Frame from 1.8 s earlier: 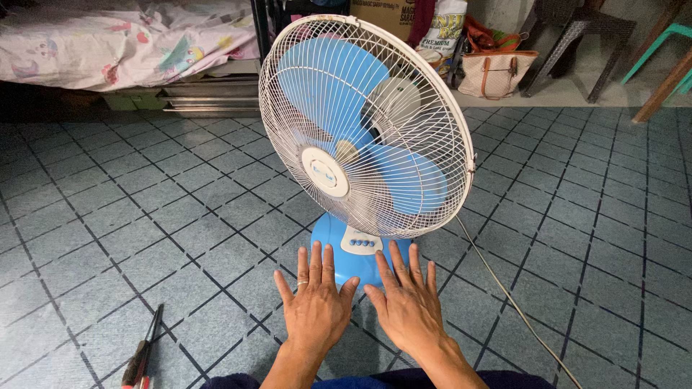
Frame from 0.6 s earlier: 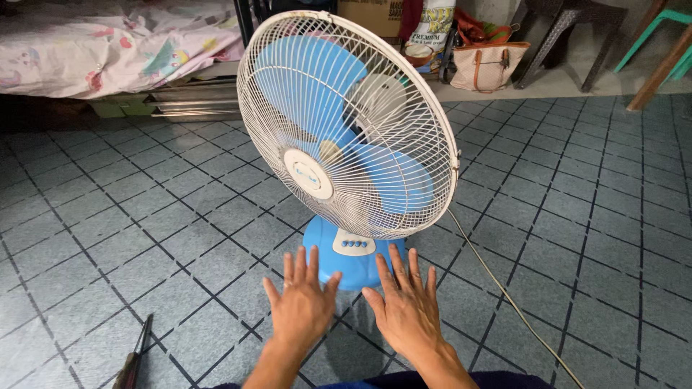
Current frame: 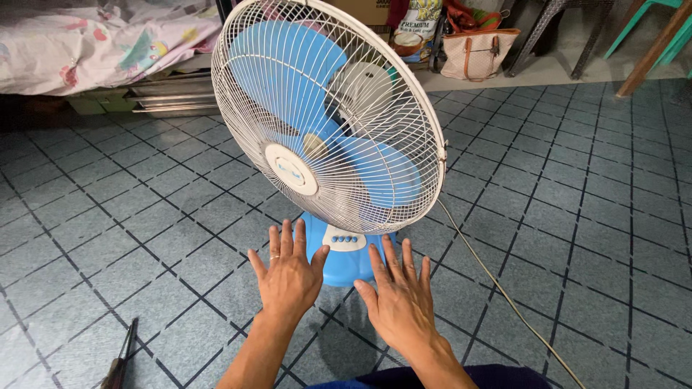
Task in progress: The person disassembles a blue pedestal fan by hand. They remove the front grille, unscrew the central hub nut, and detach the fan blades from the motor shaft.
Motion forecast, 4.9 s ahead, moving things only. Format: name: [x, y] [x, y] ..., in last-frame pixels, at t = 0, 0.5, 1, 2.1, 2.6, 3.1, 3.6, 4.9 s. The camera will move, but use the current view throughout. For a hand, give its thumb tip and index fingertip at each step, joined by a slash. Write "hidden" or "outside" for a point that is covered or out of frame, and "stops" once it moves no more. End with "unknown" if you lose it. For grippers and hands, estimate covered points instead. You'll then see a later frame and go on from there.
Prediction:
blue fan with white wire grille: [330, 135] [330, 135] [331, 139] [341, 133] [344, 144] [336, 167] [340, 168] [343, 177]
left hand: [326, 248]/[297, 222] [309, 224]/[285, 212] [259, 180]/[274, 191] [261, 190]/[288, 194] [267, 226]/[290, 224] [284, 271]/[290, 264] [296, 275]/[295, 268] [337, 289]/[316, 291]
right hand: [357, 284]/[374, 248] [377, 273]/[405, 242] [389, 248]/[420, 224] [418, 232]/[433, 212] [444, 233]/[444, 221] [462, 229]/[447, 217] [468, 224]/[449, 214] [463, 257]/[456, 242]

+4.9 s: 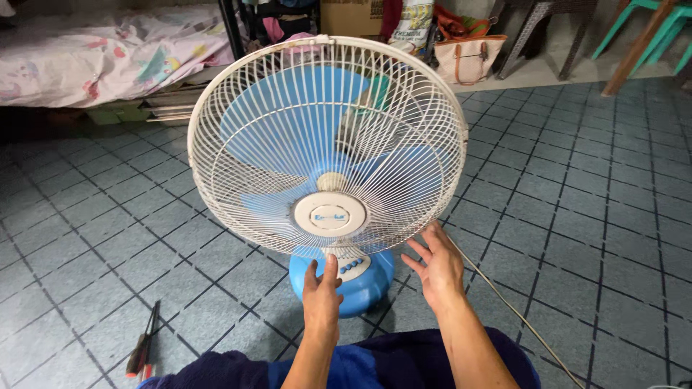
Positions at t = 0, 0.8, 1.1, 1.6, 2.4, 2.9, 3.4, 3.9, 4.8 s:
left hand: [330, 257]/[314, 264] [448, 192]/[423, 179] [475, 154]/[451, 125] [454, 124]/[445, 116] [458, 120]/[450, 115] [459, 126]/[450, 115] [457, 123]/[446, 117] [458, 119]/[450, 113] [459, 123]/[451, 110]
right hand: [431, 228]/[429, 219] [471, 164]/[477, 151] [467, 147]/[465, 132] [460, 127]/[450, 130] [457, 129]/[453, 132] [465, 136]/[454, 137] [471, 129]/[461, 147] [470, 134]/[462, 156] [470, 137]/[458, 152]

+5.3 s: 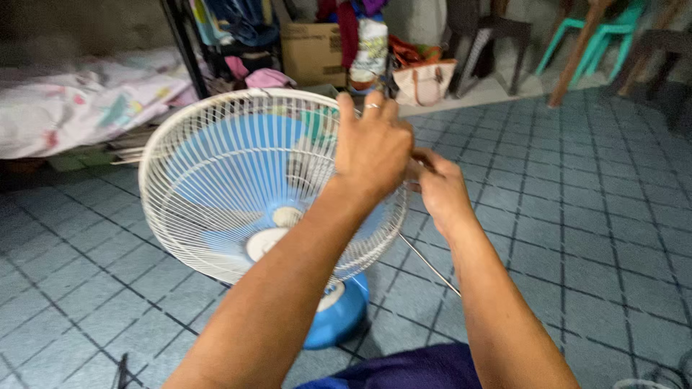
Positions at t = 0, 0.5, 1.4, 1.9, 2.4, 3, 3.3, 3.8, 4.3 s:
blue fan with white wire grille: [279, 203] [280, 210] [228, 238] [240, 214] [259, 210] [253, 214] stops
left hand: [411, 164]/[394, 136] [385, 147]/[380, 126] [141, 208]/[97, 191] [128, 226]/[118, 215] [125, 207]/[144, 204] [125, 200]/[135, 217] [127, 200]/[130, 214] [123, 198]/[120, 230] [120, 197]/[112, 220]
right hand: [407, 162]/[400, 156] [394, 145]/[389, 140] [180, 170]/[171, 136] [124, 207]/[116, 190] [123, 233]/[118, 183] [128, 253]/[120, 190] [134, 255]/[125, 191] stops

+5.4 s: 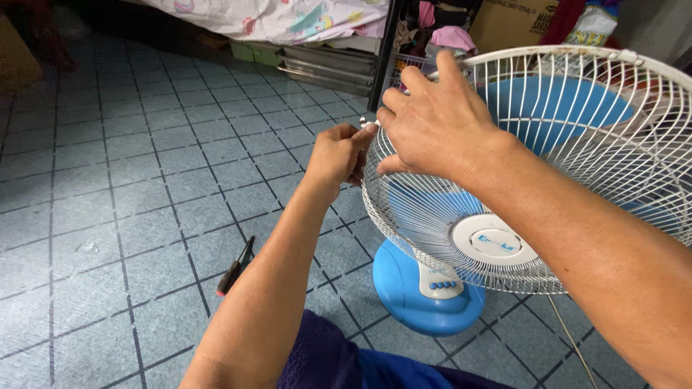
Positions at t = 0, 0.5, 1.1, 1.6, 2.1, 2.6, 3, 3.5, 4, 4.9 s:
left hand: [374, 123]/[365, 149] [371, 172]/[359, 157] [366, 203]/[368, 185] [374, 211]/[380, 211] [369, 211]/[380, 212] [383, 212]/[385, 208] [392, 217]/[386, 204] [393, 217]/[387, 208] [398, 221]/[386, 210] [394, 215]/[383, 210]
right hand: [385, 175]/[395, 112] [378, 167]/[374, 139] [374, 247]/[365, 218] [397, 264]/[396, 253] [399, 249]/[393, 242] [418, 240]/[404, 232] [413, 232]/[402, 225] [414, 229]/[404, 220] [419, 233]/[408, 224] [411, 236]/[402, 227]

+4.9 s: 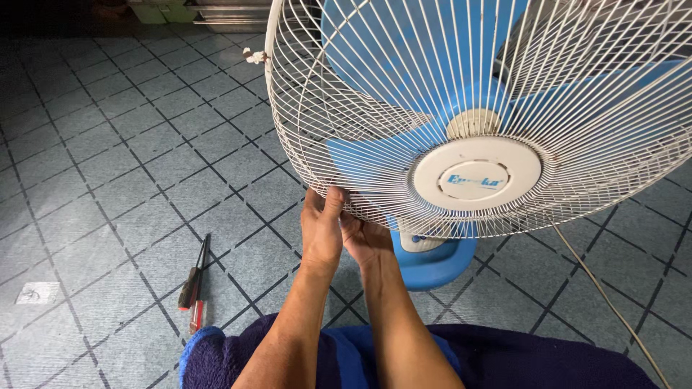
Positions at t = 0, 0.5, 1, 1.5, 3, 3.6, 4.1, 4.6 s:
blue fan with white wire grille: [476, 111] [477, 108] [460, 106] [443, 106] [432, 99] [446, 102] [437, 104] [443, 109]
left hand: [339, 186]/[333, 177] [336, 182]/[334, 180] [332, 188]/[336, 176] [326, 192]/[324, 179] [429, 231]/[440, 212] [481, 243]/[472, 208] [462, 236]/[468, 211] [471, 241]/[472, 212]
right hand: [375, 197]/[362, 190] [370, 200]/[359, 193] [419, 212]/[403, 210] [489, 231]/[469, 217] [551, 207]/[528, 207] [558, 206]/[532, 211] [545, 213]/[530, 210] [552, 215]/[537, 212]

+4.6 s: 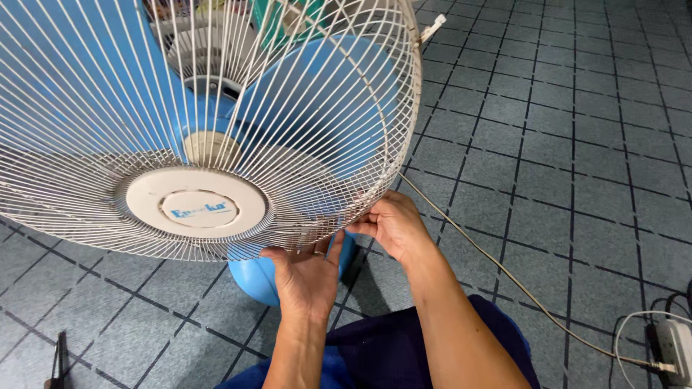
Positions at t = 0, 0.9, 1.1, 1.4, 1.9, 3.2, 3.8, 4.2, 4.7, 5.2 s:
left hand: [258, 255]/[298, 215] [255, 250]/[289, 218] [262, 251]/[300, 214] [264, 250]/[301, 214] [260, 251]/[296, 217] [255, 248]/[296, 217] [256, 248]/[290, 217] [255, 248]/[296, 215] [253, 246]/[297, 215] [194, 256]/[224, 234]
right hand: [362, 198]/[351, 199] [359, 198]/[349, 202] [371, 195]/[354, 207] [369, 193]/[351, 206] [358, 203]/[345, 208] [361, 211]/[347, 211] [356, 215]/[345, 214] [358, 214]/[348, 208] [340, 224]/[346, 197] [340, 220]/[345, 193]

